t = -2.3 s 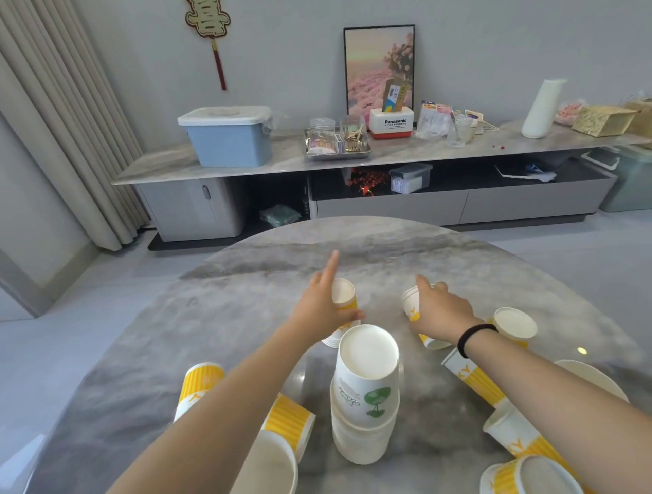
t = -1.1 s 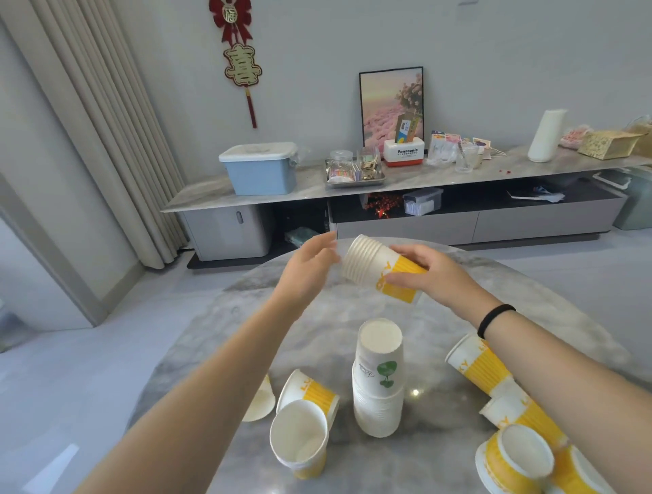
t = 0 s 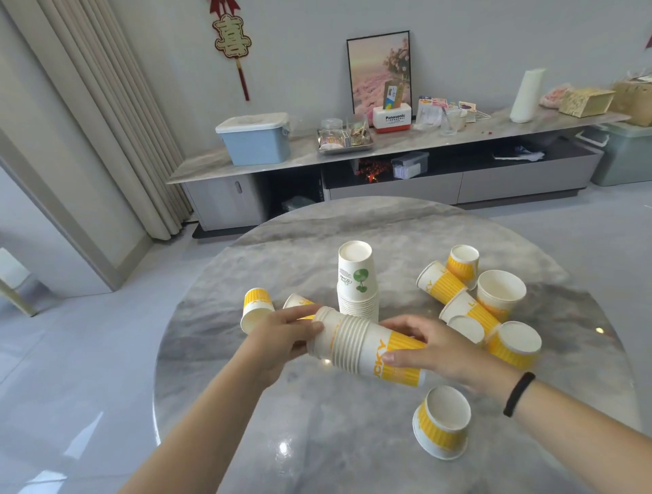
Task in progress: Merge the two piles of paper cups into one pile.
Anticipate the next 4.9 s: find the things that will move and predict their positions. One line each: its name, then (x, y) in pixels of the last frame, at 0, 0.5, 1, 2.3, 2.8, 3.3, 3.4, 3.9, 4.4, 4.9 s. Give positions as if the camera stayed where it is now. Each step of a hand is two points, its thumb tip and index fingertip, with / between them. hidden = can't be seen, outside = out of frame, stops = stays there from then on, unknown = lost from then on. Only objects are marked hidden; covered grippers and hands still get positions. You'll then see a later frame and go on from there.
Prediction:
stack of yellow and white paper cups: (377, 351) (371, 343) (365, 355) (373, 342) (448, 349) (511, 363) (509, 359) (495, 368) (506, 347) (555, 321)
yellow and white paper cup: (300, 306) (314, 314) (323, 344) hidden hidden hidden hidden hidden hidden hidden
yellow and white paper cup: (257, 310) (257, 310) (257, 310) (317, 324) hidden hidden hidden hidden hidden hidden
yellow and white paper cup: (442, 422) (442, 422) (442, 422) (442, 422) (442, 422) (442, 401) (420, 384) (392, 345) (448, 328) hidden
left hand: (321, 327)/(325, 311) (304, 313)/(288, 297) (318, 324)/(324, 335) (317, 283)/(346, 317) (384, 335)/(402, 337) (460, 429)/(441, 378) (434, 407)/(422, 364) (395, 368)/(399, 311) (455, 345)/(460, 283) (504, 357)/(471, 324)
right hand: (380, 360)/(375, 324) (376, 350)/(377, 320) (368, 363)/(370, 332) (391, 355)/(376, 325) (456, 363)/(439, 330) (514, 383)/(495, 339) (517, 376)/(492, 333) (500, 386)/(479, 337) (508, 367)/(493, 317) (552, 336)/(549, 301)

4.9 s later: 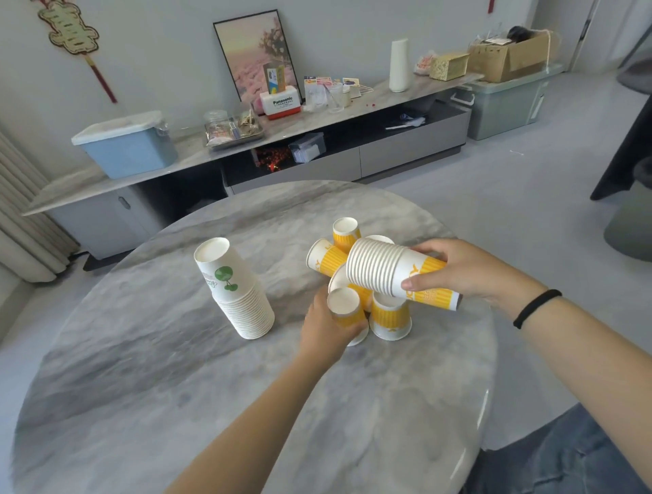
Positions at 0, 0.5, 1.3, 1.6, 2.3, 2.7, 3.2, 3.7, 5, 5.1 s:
stack of yellow and white paper cups: (401, 273) (397, 297) (421, 263) (415, 265) (340, 352) (307, 369) (283, 331) (282, 339) stops
yellow and white paper cup: (347, 314) (310, 310) hidden hidden hidden hidden hidden hidden hidden hidden
yellow and white paper cup: (390, 317) (390, 317) (393, 309) (374, 319) (267, 368) hidden hidden hidden hidden hidden
yellow and white paper cup: (346, 283) (346, 283) (346, 283) (346, 283) (346, 283) (346, 283) (346, 283) (341, 291) (273, 309) (275, 318)
left hand: (374, 317)/(347, 293) (330, 329)/(324, 286) (405, 318)/(397, 289) (381, 324)/(369, 293) (274, 362)/(286, 322) (262, 372)/(271, 327) (297, 370)/(276, 322) (287, 338)/(236, 286) (252, 329)/(257, 287) (240, 332)/(251, 286)
right hand: (401, 288)/(401, 254) (403, 314)/(388, 276) (423, 276)/(422, 246) (419, 280)/(417, 251) (352, 373)/(333, 325) (317, 391)/(302, 339) (247, 325)/(259, 268) (322, 284)/(322, 275) (247, 317)/(240, 265) (258, 335)/(246, 277)

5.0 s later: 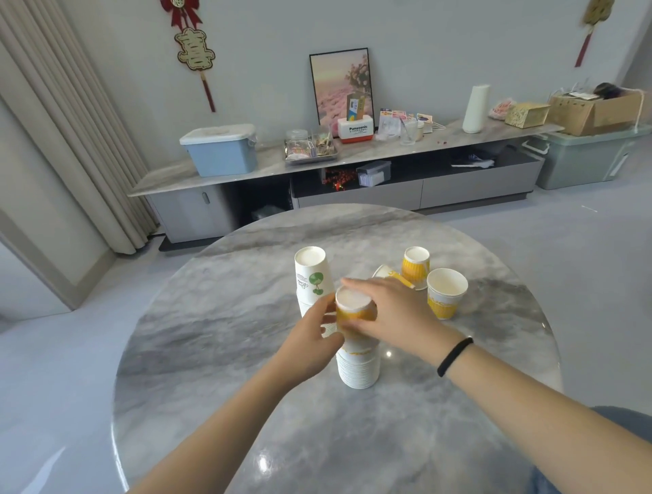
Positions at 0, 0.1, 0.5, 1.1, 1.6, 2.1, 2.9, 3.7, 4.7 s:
stack of yellow and white paper cups: (358, 362) (358, 362) (358, 362) (358, 362) (358, 362) (358, 362) (358, 362) (358, 362) (356, 342)
yellow and white paper cup: (392, 277) (392, 277) (392, 277) (391, 292) (405, 269) (418, 273) hidden hidden hidden
yellow and white paper cup: (445, 293) (445, 293) (445, 293) (441, 290) (440, 293) (438, 286) (456, 281) (410, 266) (355, 314)
yellow and white paper cup: (416, 266) (416, 266) (416, 266) (416, 266) (416, 266) (416, 266) (416, 263) (381, 269) hidden
left hand: (342, 331)/(350, 296) (332, 332)/(344, 294) (369, 266)/(383, 249) (388, 303)/(401, 280) (407, 286)/(409, 263) (421, 287)/(425, 252) (424, 266)/(417, 245) (406, 222)/(410, 237) (357, 345)/(350, 311)
right hand: (340, 319)/(338, 273) (346, 337)/(340, 285) (383, 299)/(379, 262) (431, 292)/(436, 267) (422, 301)/(437, 264) (419, 297)/(430, 269) (439, 289)/(456, 269) (389, 287)/(392, 238) (356, 333)/(356, 285)

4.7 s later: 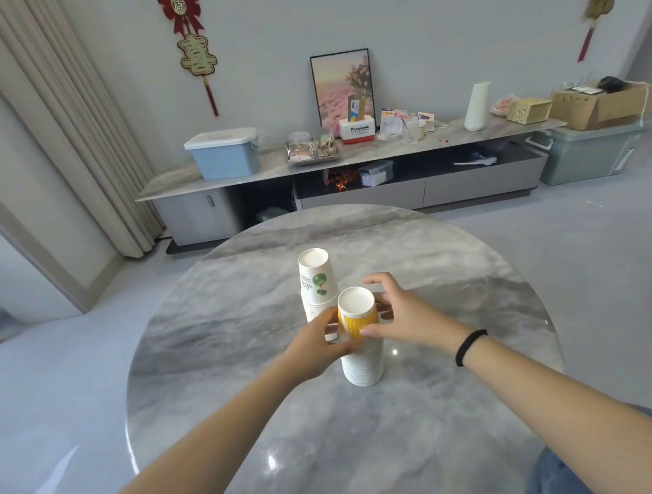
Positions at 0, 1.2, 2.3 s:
stack of white paper cups with green tree print: (318, 287) (190, 285) (157, 264)
stack of yellow and white paper cups: (360, 341) (243, 310) (181, 317)
left hand: (361, 344)/(353, 310) (223, 302)/(199, 289) (158, 324)/(172, 321)
right hand: (359, 332)/(358, 286) (235, 341)/(239, 302) (160, 346)/(187, 311)

